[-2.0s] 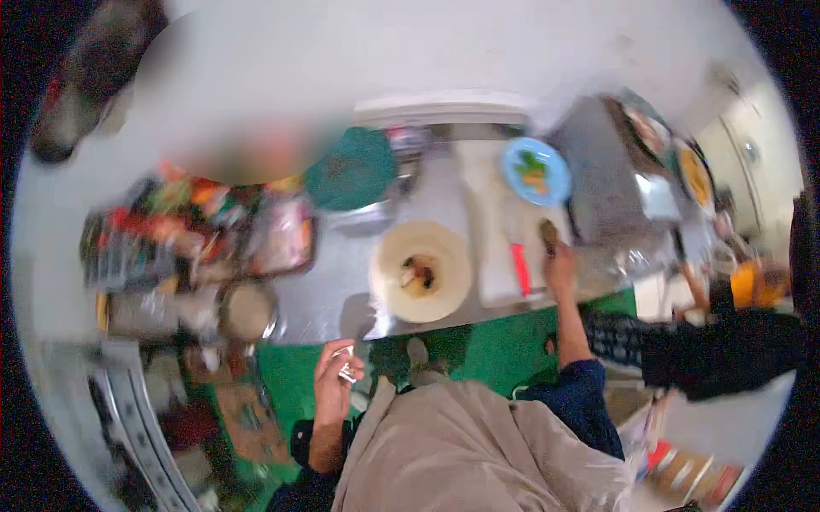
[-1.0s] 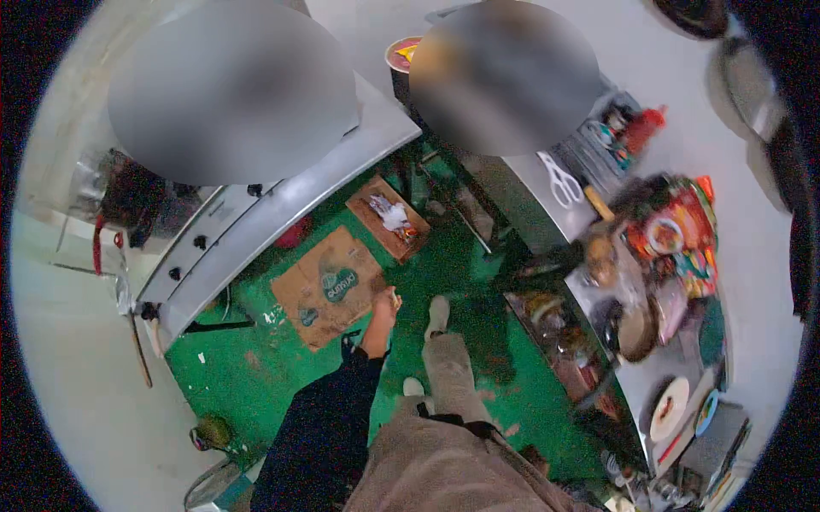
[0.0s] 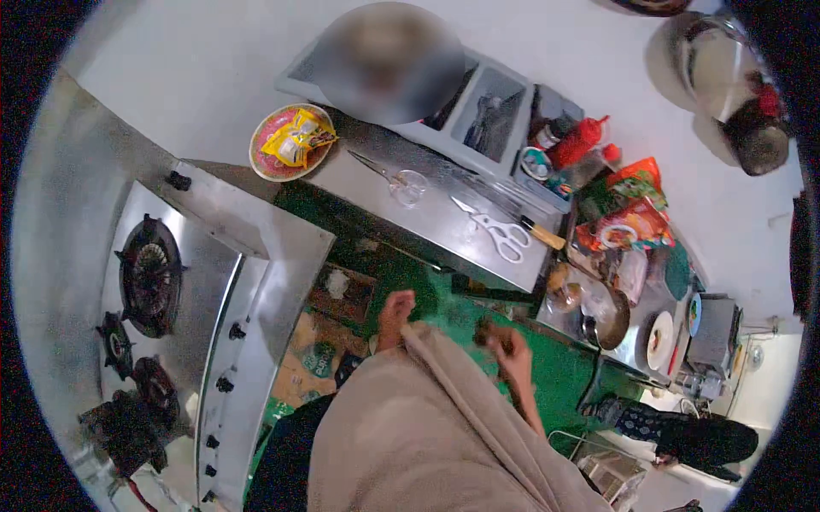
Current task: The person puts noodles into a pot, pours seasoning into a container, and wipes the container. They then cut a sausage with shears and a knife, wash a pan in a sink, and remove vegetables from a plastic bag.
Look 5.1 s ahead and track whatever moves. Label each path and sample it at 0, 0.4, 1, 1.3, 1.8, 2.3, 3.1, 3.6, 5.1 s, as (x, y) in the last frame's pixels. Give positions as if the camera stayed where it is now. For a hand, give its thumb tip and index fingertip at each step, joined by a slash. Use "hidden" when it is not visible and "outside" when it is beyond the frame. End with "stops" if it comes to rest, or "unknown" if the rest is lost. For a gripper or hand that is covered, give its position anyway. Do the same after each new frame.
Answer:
brown wiping cloth: (488, 333) (512, 247) (509, 267) (513, 294) (521, 311) (476, 254) (444, 321) (486, 323) (454, 278)
white-handled kitchen shears: (495, 229) (487, 228) (475, 258) (478, 274) (453, 298) (445, 321) (438, 336) (450, 344) (430, 336)
left hand: (409, 302)/(411, 297) (482, 289)/(483, 282) (472, 268)/(472, 267) (476, 283)/(475, 286) (473, 305)/(465, 315) (467, 329)/(462, 341) (457, 341)/(449, 347) (469, 358)/(464, 366) (444, 339)/(440, 350)
right hand: (491, 342)/(500, 332) (518, 253)/(523, 247) (518, 260)/(513, 255) (502, 298)/(502, 293) (517, 291)/(510, 283) (485, 279)/(478, 264) (464, 338)/(453, 329) (463, 305)/(442, 300) (472, 273)/(459, 265)

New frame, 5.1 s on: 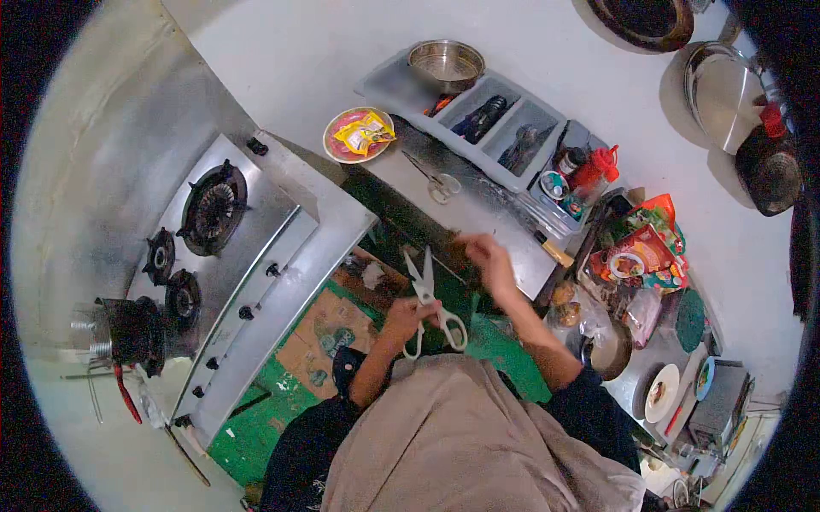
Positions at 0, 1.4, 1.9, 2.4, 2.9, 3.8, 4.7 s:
brown wiping cloth: (456, 250) (514, 273) (552, 247) (536, 293) (428, 267) (399, 262) (389, 257)
white-handled kitchen shears: (428, 300) (512, 241) stops
large knife with wooden handle: (537, 236) (537, 236) (536, 234) (508, 259) (430, 247) (367, 280) (385, 289)
left hand: (438, 301)/(434, 314) (473, 220)/(464, 210) (484, 236)/(481, 221) (525, 271)/(529, 273) (436, 311)/(435, 322) (365, 347)/(354, 340) (377, 351)/(363, 335)
right hand: (470, 249)/(462, 241) (523, 268)/(521, 259) (557, 256)/(560, 252) (528, 294)/(534, 285) (446, 293)/(424, 281) (420, 281)/(399, 267) (404, 285)/(389, 274)

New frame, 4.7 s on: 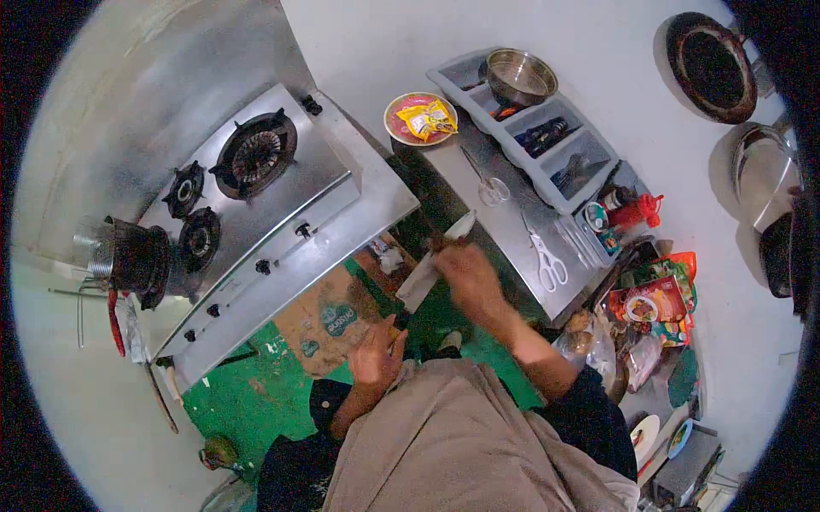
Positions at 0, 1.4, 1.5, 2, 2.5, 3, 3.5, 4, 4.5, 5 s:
brown wiping cloth: (442, 244) (541, 188) (534, 185) (497, 242) (575, 88) (439, 273) (482, 176) (548, 302) (565, 291) (578, 266)
large knife with wooden handle: (424, 275) (452, 164) (448, 156) (428, 158) (438, 193) (423, 185) (454, 225) (506, 256) (553, 237) (555, 235)
left hand: (403, 334)/(394, 316) (411, 275)/(391, 255) (407, 277)/(384, 256) (394, 287)/(368, 269) (407, 309)/(389, 290) (386, 297)/(425, 311) (418, 303)/(449, 319) (515, 262)/(525, 267) (552, 267)/(566, 269) (553, 273)/(551, 271)
right hand: (450, 275)/(439, 261) (548, 194)/(539, 111) (547, 195)/(528, 114) (514, 248)/(488, 191) (595, 104)/(581, 82) (450, 332)/(436, 313) (491, 212)/(478, 190) (536, 305)/(544, 292) (561, 298)/(569, 281) (571, 282)/(580, 274)

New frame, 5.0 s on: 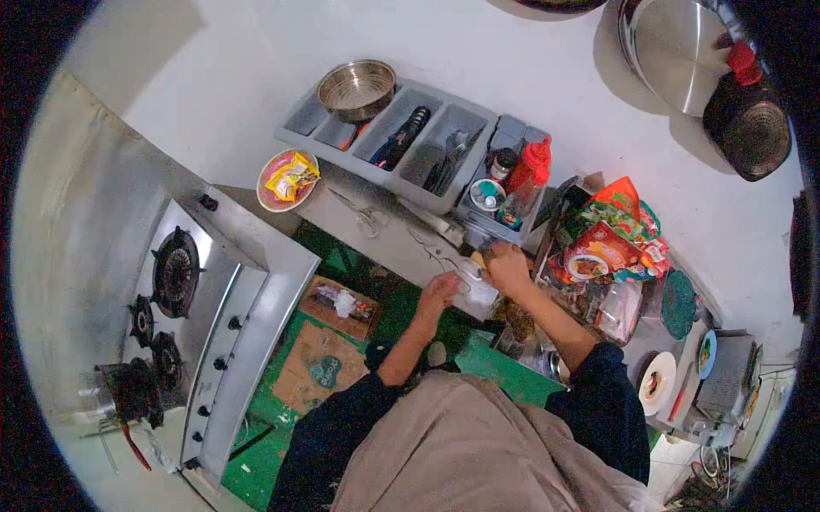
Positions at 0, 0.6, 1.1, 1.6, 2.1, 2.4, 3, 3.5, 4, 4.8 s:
brown wiping cloth: (488, 255) (468, 275) (427, 246) (391, 211) (399, 251) (402, 251) (428, 252) (449, 359) (617, 363) (609, 375)
white-handled kitchen shears: (442, 259) (442, 259) (395, 241) (362, 211) (376, 224) (375, 228) (374, 204) stops
large knife with wooden handle: (451, 234) (465, 242) stops
clear plastic bag of potatoes: (516, 324) (516, 324) (516, 324) (516, 324) (516, 324) (516, 324) (516, 324) (516, 324) (537, 335) (383, 427)
left hand: (450, 281)/(454, 276) (374, 240)/(371, 223) (352, 235)/(354, 220) (342, 240)/(348, 226) (374, 254)/(381, 240) (381, 260)/(388, 248) (393, 230)/(390, 212) (458, 323)/(460, 321) (543, 322)/(550, 302) (379, 422)/(382, 413)
right hand: (487, 275)/(493, 262) (464, 287)/(473, 278) (411, 251)/(417, 247) (367, 218)/(378, 210) (390, 231)/(395, 228) (396, 236)/(403, 232) (434, 258)/(438, 246) (460, 365)/(462, 355) (618, 389)/(626, 379) (542, 423)/(548, 422)

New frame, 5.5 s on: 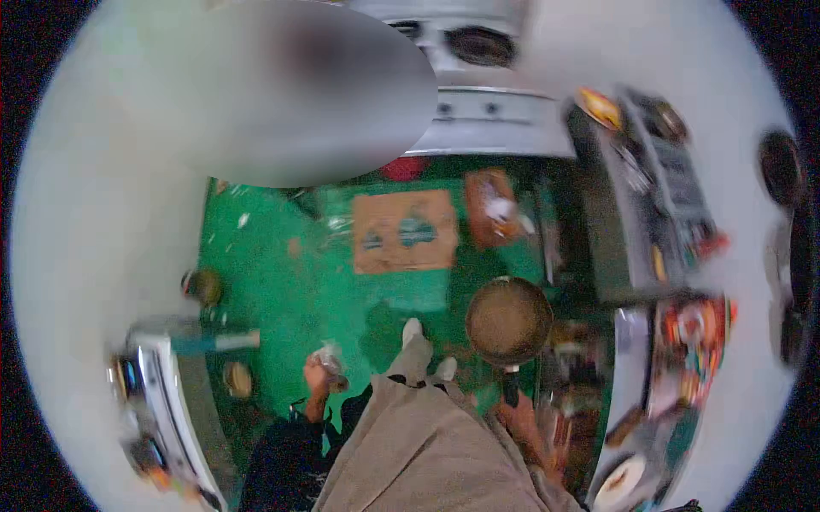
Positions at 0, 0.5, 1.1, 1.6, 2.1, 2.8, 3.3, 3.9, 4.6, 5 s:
small frying pan with black handle: (509, 321) (276, 259) (167, 165) (188, 92) (227, 33) outside (286, 2) (285, 2) (281, 7) (280, 17)
clear plastic bag of potatoes: (331, 366) hidden hidden hidden hidden hidden hidden (228, 67) (228, 66) (230, 58)
left hand: (318, 355)/(320, 355) (254, 385)/(259, 383) (172, 269)/(176, 271) (163, 203)/(166, 205) (183, 133)/(185, 135) (213, 78)/(214, 80) (220, 65)/(221, 68) stops
right hand: (495, 406)/(503, 402) (296, 311)/(303, 309) (168, 186)/(171, 183) (179, 109)/(182, 107) (218, 43)/(219, 43) (262, 2)/(261, 2) (283, 5)/(285, 6) (288, 3)/(290, 1) (281, 9)/(283, 10) (281, 19)/(284, 21)

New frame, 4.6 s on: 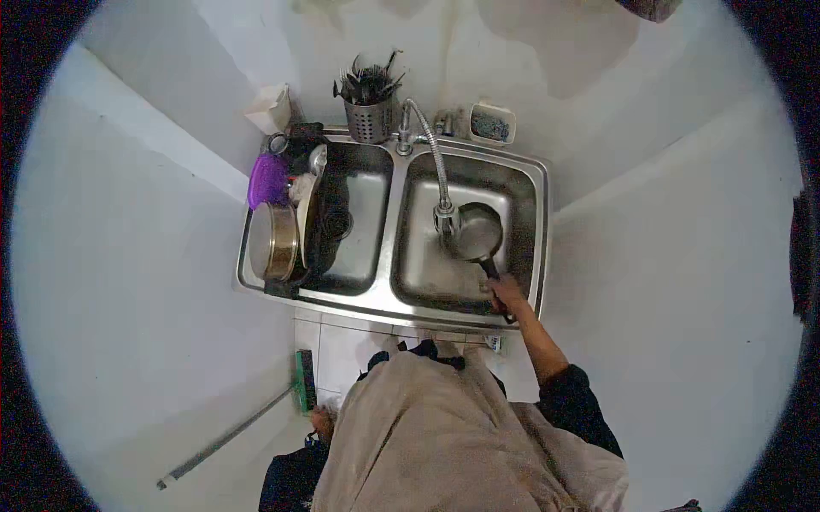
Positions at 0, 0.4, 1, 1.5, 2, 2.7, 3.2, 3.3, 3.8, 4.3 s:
small frying pan with black handle: (473, 232) (439, 219) (444, 219) (444, 219) hidden hidden hidden hidden hidden hidden
clear plastic bag of potatoes: (328, 406) (328, 390) (328, 360) (439, 443) outside outside outside outside outside outside
left hand: (324, 400)/(317, 402) (324, 408)/(320, 408) (319, 345)/(323, 343) (444, 441)/(448, 444) outside outside outside outside outside outside
right hand: (486, 281)/(490, 284) (457, 266)/(461, 266) (433, 330)/(437, 321) (420, 448)/(456, 442) outside outside outside outside outside outside

